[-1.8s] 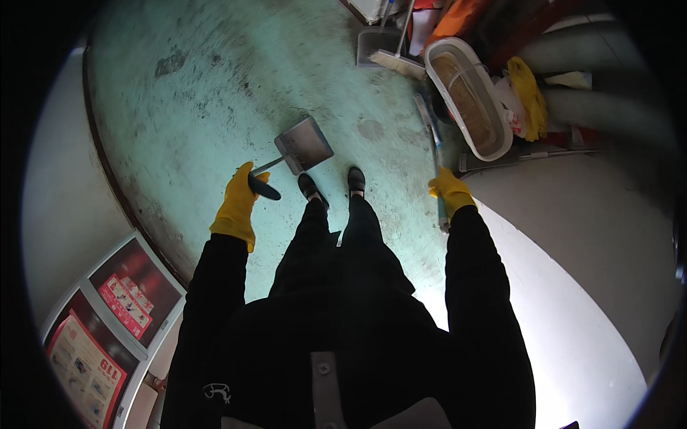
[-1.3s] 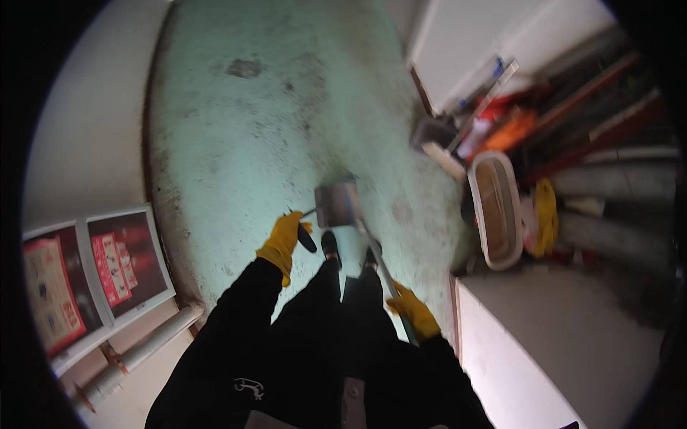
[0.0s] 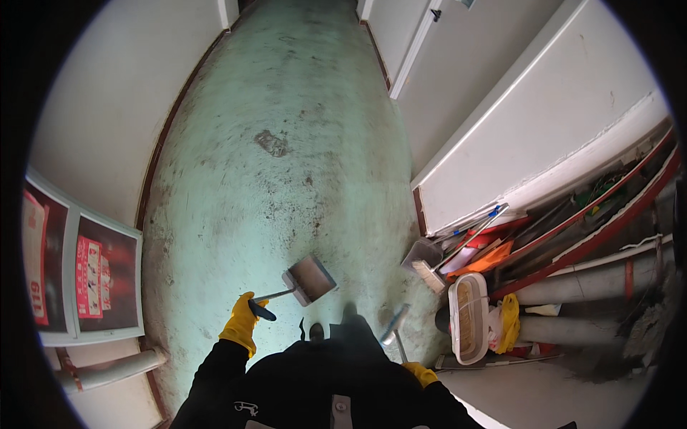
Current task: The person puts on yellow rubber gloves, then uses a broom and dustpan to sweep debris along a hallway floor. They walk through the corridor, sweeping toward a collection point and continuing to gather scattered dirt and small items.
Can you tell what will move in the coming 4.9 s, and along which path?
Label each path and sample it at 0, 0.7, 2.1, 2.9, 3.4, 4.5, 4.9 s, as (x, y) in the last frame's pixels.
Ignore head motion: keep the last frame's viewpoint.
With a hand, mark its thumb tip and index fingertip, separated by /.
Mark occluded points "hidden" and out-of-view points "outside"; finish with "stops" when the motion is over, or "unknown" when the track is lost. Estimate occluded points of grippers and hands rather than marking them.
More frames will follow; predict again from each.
gray long-handled dustpan: (303, 284) (277, 178) (343, 87) (351, 84) (338, 76) (360, 64) (353, 57)
blue-bristled broom: (397, 334) (388, 204) (392, 97) (375, 99) (389, 107) (408, 80) (363, 63)
left hand: (249, 292)/(255, 296) (222, 198)/(230, 204) (304, 77)/(307, 83) (331, 75)/(331, 81) (313, 68)/(314, 74) (340, 49)/(338, 54) (343, 49)/(343, 53)
right hand: (398, 369)/(397, 368) (392, 231)/(389, 229) (390, 103)/(387, 106) (371, 114)/(374, 116) (381, 117)/(382, 121) (390, 82)/(391, 87) (360, 70)/(363, 74)

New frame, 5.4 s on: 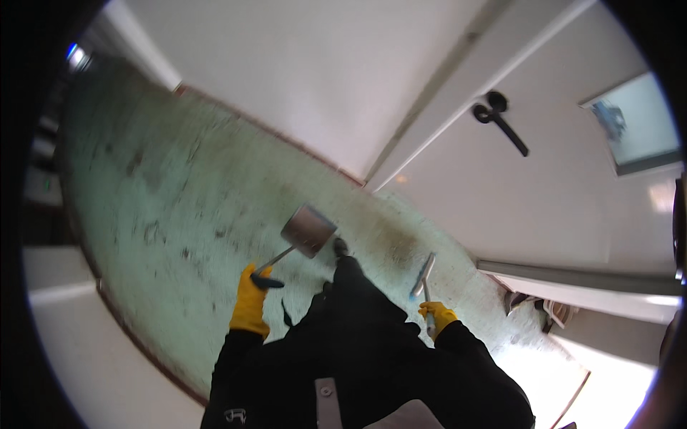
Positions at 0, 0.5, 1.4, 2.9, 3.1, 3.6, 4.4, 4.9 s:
gray long-handled dustpan: (302, 238) (265, 196) (303, 151) (317, 171) (339, 183) (396, 205) (406, 201) (419, 206)
blue-bristled broom: (425, 281) (370, 211) (372, 264) (319, 333) (307, 323) (380, 308) (390, 311) (424, 303)
left hand: (262, 274)/(265, 275) (210, 217)/(213, 219) (266, 128)/(266, 139) (289, 142)/(290, 149) (318, 148)/(316, 158) (376, 176)/(370, 185) (403, 187)/(396, 195) (414, 186)/(408, 194)
right hand: (423, 305)/(421, 305) (347, 246)/(351, 247) (339, 269)/(341, 269) (291, 324)/(297, 323) (299, 321)/(303, 321) (361, 319)/(363, 320) (391, 311)/(394, 310) (399, 313)/(402, 312)

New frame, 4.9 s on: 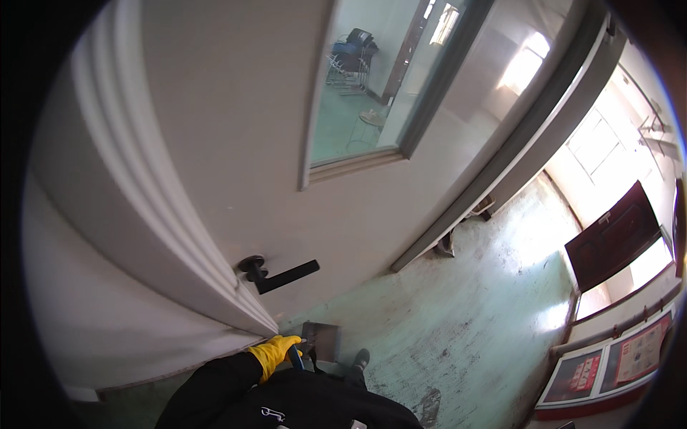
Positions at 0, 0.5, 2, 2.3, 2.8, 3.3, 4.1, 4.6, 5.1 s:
gray long-handled dustpan: (317, 343) (339, 336) (340, 340) (342, 336) (348, 326) (370, 323) (384, 319) (377, 325) (432, 323)
blue-bristled broom: (400, 379) (411, 348) (397, 344) (424, 368) (431, 409) (446, 362) (446, 319) (386, 334) (472, 396)
left hand: (297, 336)/(300, 343) (324, 334)/(326, 343) (337, 342)/(340, 340) (329, 332)/(335, 337) (331, 320)/(333, 327) (354, 318)/(354, 326) (380, 316)/(378, 316) (373, 314)/(377, 320) (420, 317)/(413, 327)
right hand: (395, 403)/(396, 398) (411, 373)/(409, 365) (422, 373)/(417, 370) (429, 383)/(426, 380) (419, 390)/(417, 386) (448, 365)/(444, 362) (454, 338)/(454, 337) (417, 369)/(414, 368) (467, 426)/(463, 427)

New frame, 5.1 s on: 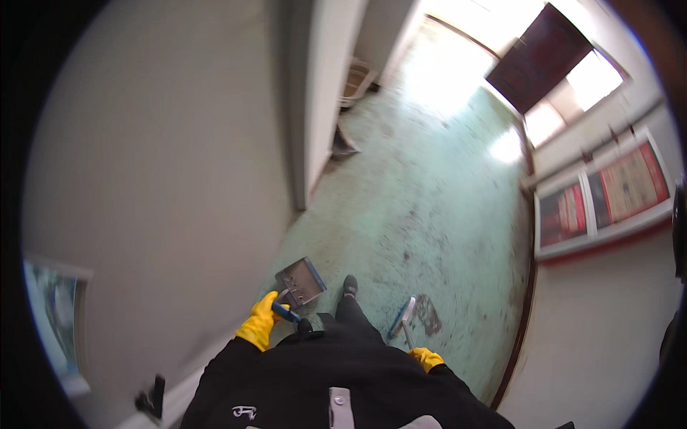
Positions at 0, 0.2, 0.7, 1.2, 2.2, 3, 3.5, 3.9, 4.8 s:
gray long-handled dustpan: (296, 286) (311, 258) (369, 184) (394, 147) (439, 102) (464, 98) (473, 86) (469, 80) (465, 68)
blue-bristled broom: (406, 323) (414, 341) (425, 260) (442, 227) (486, 163) (495, 146) (504, 128) (503, 109) (502, 98)
left hand: (276, 293)/(282, 302) (274, 263)/(276, 273) (316, 169)/(323, 185) (353, 128)/(354, 139) (412, 75)/(412, 82) (445, 66)/(442, 71) (453, 57)/(451, 59) (452, 58)/(450, 61) (442, 46)/(443, 49)
right hand: (418, 358)/(414, 360) (401, 359)/(399, 358) (422, 268)/(419, 268) (447, 241)/(444, 239) (477, 155)/(477, 156) (489, 142)/(485, 143) (492, 117)/(492, 118) (501, 108)/(498, 108) (493, 92)/(493, 91)

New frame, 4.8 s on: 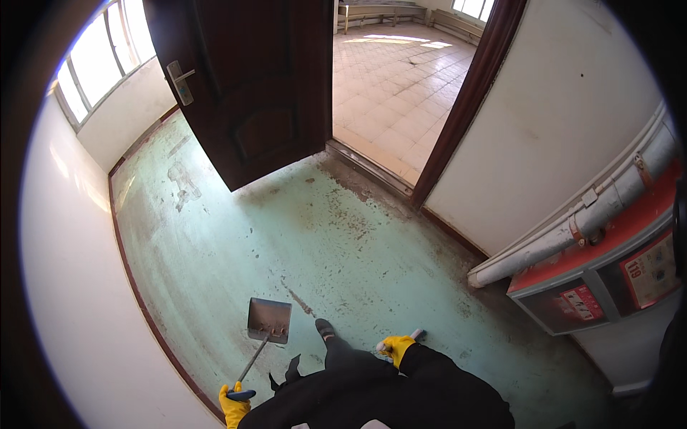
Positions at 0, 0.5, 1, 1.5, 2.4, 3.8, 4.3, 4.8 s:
gray long-handled dustpan: (268, 327) (221, 324) (203, 285) (176, 246) (132, 234) (126, 173) (134, 147) (138, 141)
blue-bristled broom: (411, 338) (323, 266) (314, 281) (260, 244) (187, 213) (164, 167) (166, 140) (167, 133)
left hand: (220, 387)/(229, 389) (188, 347)/(197, 350) (162, 321)/(169, 326) (139, 290)/(146, 292) (109, 253)/(115, 256) (107, 186)/(109, 190) (112, 160)/(115, 163) (122, 149)/(124, 151)
right hand: (386, 352)/(382, 348) (307, 293)/(301, 288) (311, 303)/(313, 307) (248, 257)/(250, 258) (186, 221)/(188, 222) (162, 169)/(164, 171) (166, 140)/(166, 142) (169, 129)/(169, 131)

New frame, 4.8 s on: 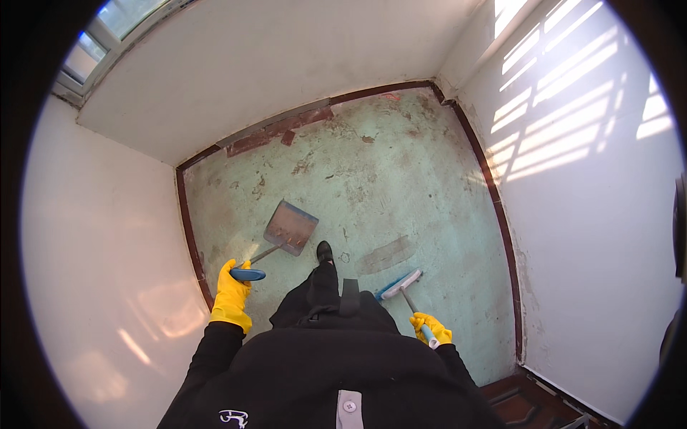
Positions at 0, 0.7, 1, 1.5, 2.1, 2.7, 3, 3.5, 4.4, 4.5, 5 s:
gray long-handled dustpan: (287, 235) (316, 162) (324, 152) (331, 147) (317, 164) (288, 221) (277, 242) (248, 264) (251, 305) (249, 305) (248, 315)
blue-bristled broom: (404, 291) (401, 149) (404, 106) (420, 107) (374, 139) (343, 184) (301, 224) (368, 188) (219, 195) (215, 188) (250, 291)
left hand: (230, 260)/(236, 265) (266, 175)/(270, 186) (275, 163)/(280, 174) (287, 162)/(292, 171) (277, 191)/(284, 194) (259, 253)/(266, 255) (254, 263)/(261, 266) (243, 331)/(250, 326) (261, 358)/(267, 356) (261, 354)/(267, 352) (256, 351)/(265, 348)
right hand: (424, 318)/(419, 315) (416, 171)/(413, 173) (419, 126)/(419, 129) (421, 129)/(425, 125) (422, 173)/(416, 163) (378, 217)/(373, 205) (356, 240)/(346, 229) (382, 189)/(381, 193) (247, 193)/(246, 185) (243, 188)/(241, 181) (278, 265)/(274, 265)

